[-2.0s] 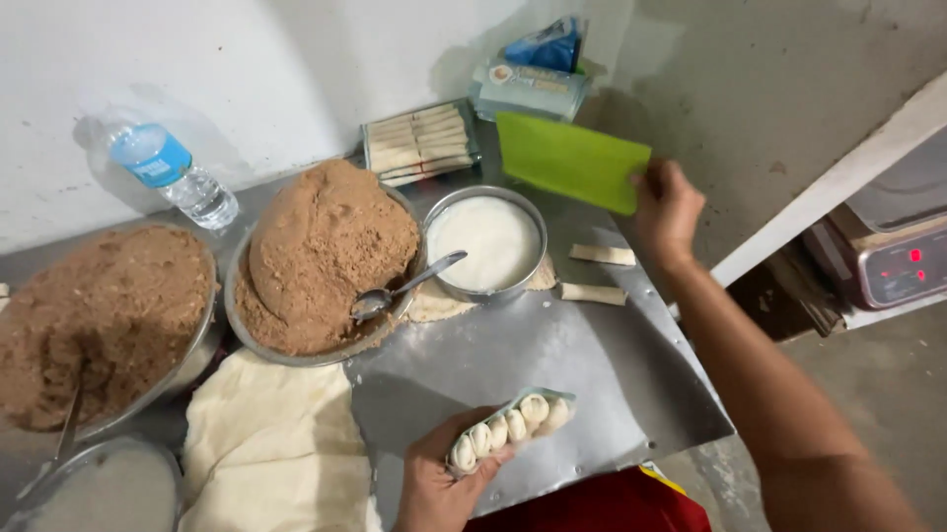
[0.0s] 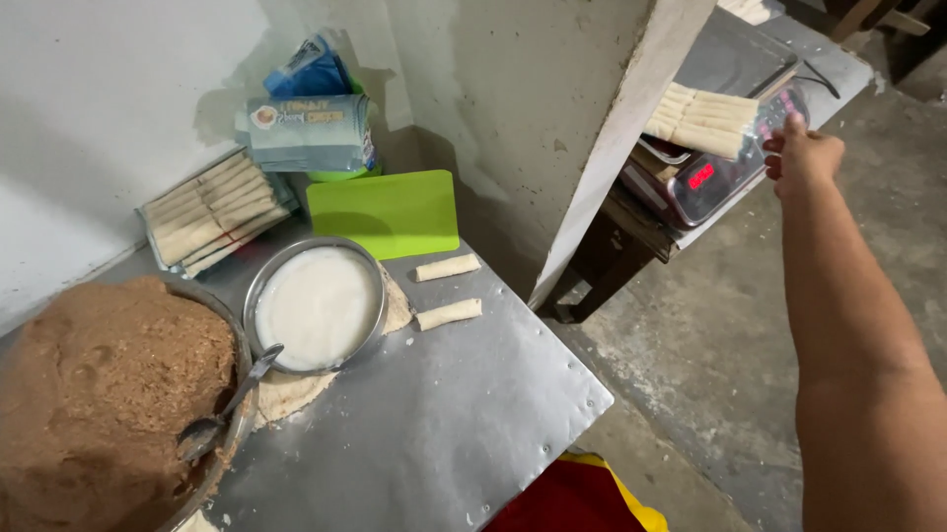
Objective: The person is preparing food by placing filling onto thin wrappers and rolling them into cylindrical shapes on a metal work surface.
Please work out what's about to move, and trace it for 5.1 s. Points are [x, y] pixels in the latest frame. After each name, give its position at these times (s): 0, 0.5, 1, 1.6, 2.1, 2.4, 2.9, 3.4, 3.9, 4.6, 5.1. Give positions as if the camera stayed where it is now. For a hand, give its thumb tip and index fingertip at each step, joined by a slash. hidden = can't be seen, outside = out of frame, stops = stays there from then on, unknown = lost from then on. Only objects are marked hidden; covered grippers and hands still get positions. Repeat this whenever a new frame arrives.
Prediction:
plastic pack of rolls: [707, 120] [704, 121] [685, 250] [428, 519] stops
thin wrapper made into a roll: hidden hidden outside outside outside outside [342, 520] outside outside outside outside
metal spoon: [234, 399] [234, 399] [234, 399] [234, 399] [234, 399] [234, 399] [234, 399] [234, 399] [234, 399] [182, 468] [256, 479]
right hand: [792, 110]/[772, 138] [718, 114]/[756, 111] [722, 242]/[714, 252] outside outside [395, 511]/[400, 505] [329, 415]/[317, 339] outside outside [197, 472]/[159, 485] [245, 469]/[224, 492]

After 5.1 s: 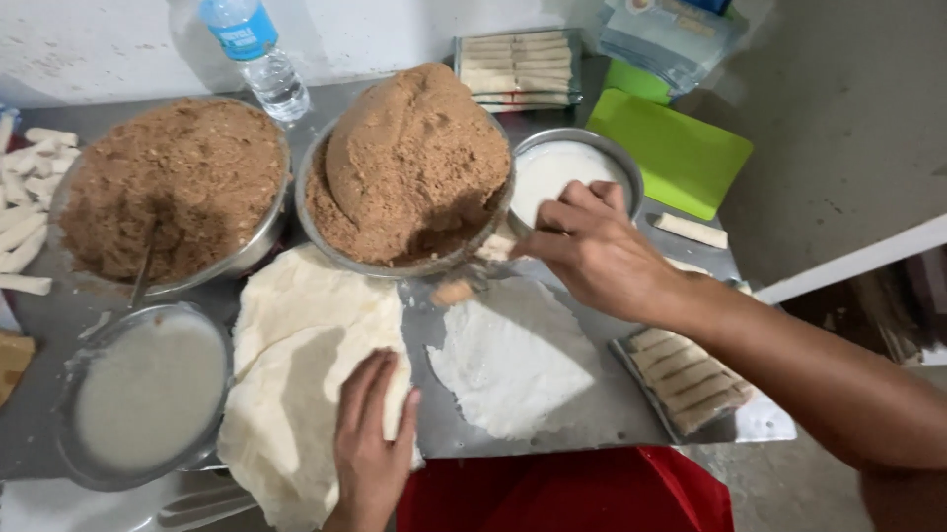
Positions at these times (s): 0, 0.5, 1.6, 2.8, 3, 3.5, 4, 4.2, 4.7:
thin wrapper made into a roll: [512, 359] [515, 350] [525, 339] [514, 341] [515, 340] [522, 378] [539, 368] [528, 375] [542, 372]
metal spoon: [503, 267] [606, 338] [491, 222] [495, 214] stops
left hand: [419, 392]/[401, 359] [544, 407]/[532, 357] [469, 345]/[483, 329] [475, 407]/[490, 375] [486, 387]/[486, 379] [477, 447]/[485, 434] [526, 448]/[532, 424] [524, 446]/[532, 428] [521, 442]/[539, 417]
right hand: [532, 247]/[513, 253] [597, 342]/[625, 327] [524, 258]/[499, 243] [569, 377]/[545, 359] [566, 366]/[554, 354] [577, 437]/[534, 420] [561, 470]/[530, 416] [524, 422]/[488, 362] [611, 423]/[610, 407]

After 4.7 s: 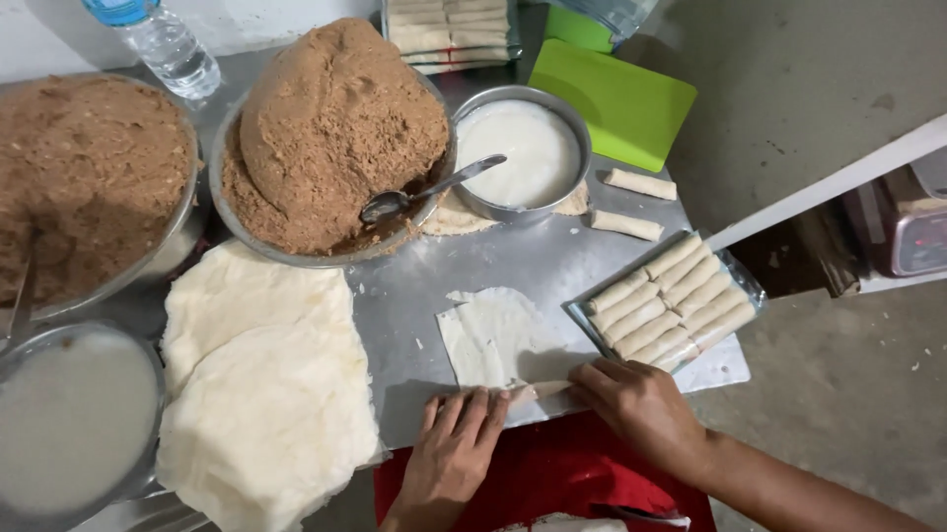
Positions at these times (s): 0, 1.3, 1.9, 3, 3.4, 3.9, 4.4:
thin wrapper made into a roll: [500, 347] [480, 341] [471, 324] [461, 299] [459, 294] [566, 249] [581, 251]
left hand: [486, 420]/[501, 393] [471, 375]/[473, 365] [467, 361]/[470, 341] [451, 335]/[447, 284] [460, 311]/[454, 283] [453, 343]/[456, 332] [432, 380]/[450, 340]
right hand: [573, 391]/[571, 375] [504, 358]/[492, 353] [494, 348]/[487, 330] [469, 358]/[455, 274] [463, 295]/[464, 275] [574, 262]/[575, 249] [737, 296]/[735, 299]

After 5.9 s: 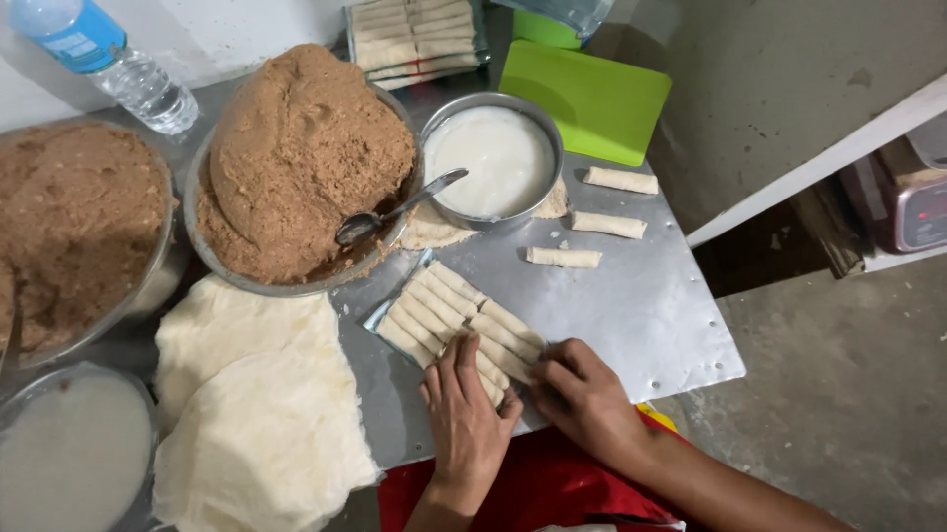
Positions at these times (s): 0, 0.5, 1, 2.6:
plastic pack of rolls: [456, 332] [460, 332] [462, 339] [513, 372]
thin wrapper made into a roll: [564, 257] [564, 257] [577, 300] hidden
small finished roll: [511, 359] [596, 230] [593, 238] [593, 238]
left hand: [503, 386]/[473, 339] [510, 388]/[463, 339] [458, 364]/[421, 319] [517, 357]/[510, 330]
right hand: [535, 388]/[538, 375] [623, 245]/[622, 230] [603, 321]/[615, 323] [555, 377]/[556, 308]

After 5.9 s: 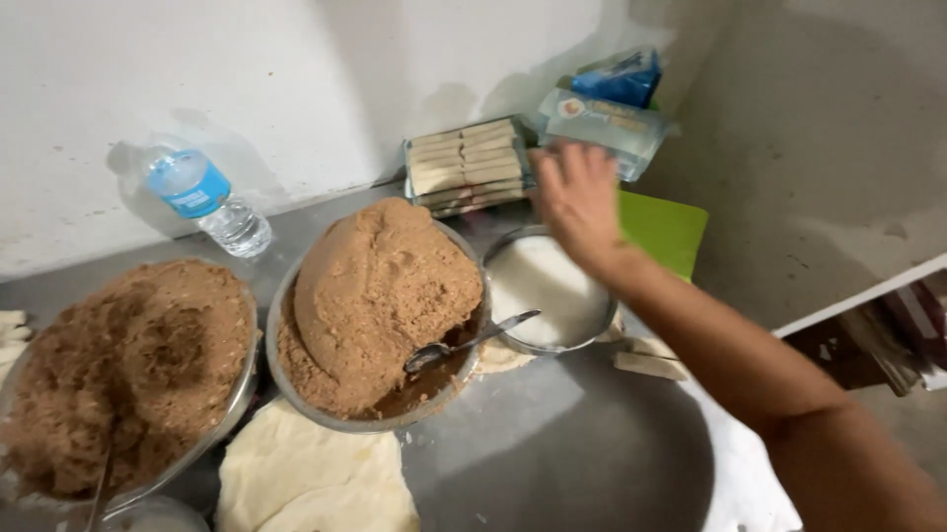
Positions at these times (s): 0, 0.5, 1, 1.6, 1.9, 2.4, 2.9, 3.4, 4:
bundle of empty plastic bags: [604, 130] [585, 101] [599, 147] stops
small stack of round wrappers: [333, 514] [333, 514] outside outside [499, 508] outside outside outside outside
thin round wrapper: hidden hidden hidden hidden hidden hidden [538, 495] [594, 411] [525, 479]
right hand: [540, 200]/[539, 159] [614, 119]/[611, 124] [458, 519]/[435, 506] outside outside/[503, 524] outside [557, 457]/[553, 462] [661, 429]/[634, 438] [501, 531]/outside

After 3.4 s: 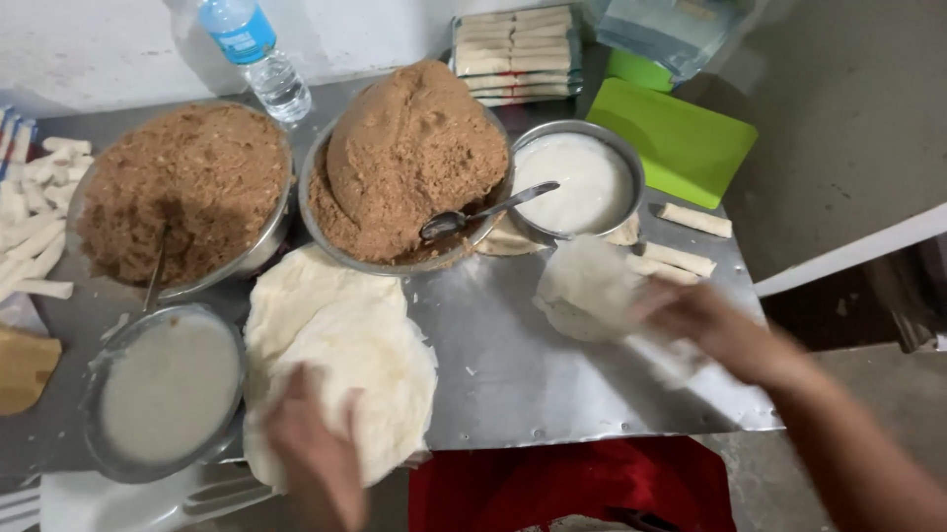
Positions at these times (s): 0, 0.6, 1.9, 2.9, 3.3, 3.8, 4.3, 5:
thin round wrapper: [599, 296] [523, 344] [529, 409] [530, 414] [524, 409] [586, 315] [589, 424] [530, 341]
thin round wrapper: hidden hidden hidden hidden hidden [375, 388] [349, 398] [349, 398]
left hand: [360, 396]/[311, 368] [518, 398]/[484, 372] [469, 396]/[475, 399] [451, 378]/[459, 363] [431, 385]/[448, 376] [308, 389]/[305, 394] [559, 399]/[539, 410] [592, 351]/[558, 282]
right hand: [659, 317]/[632, 325] [494, 381]/[486, 381] [533, 360]/[529, 351] [557, 352]/[541, 349] [537, 336]/[531, 336] [657, 260]/[648, 266] [596, 370]/[575, 375] [576, 230]/[574, 208]

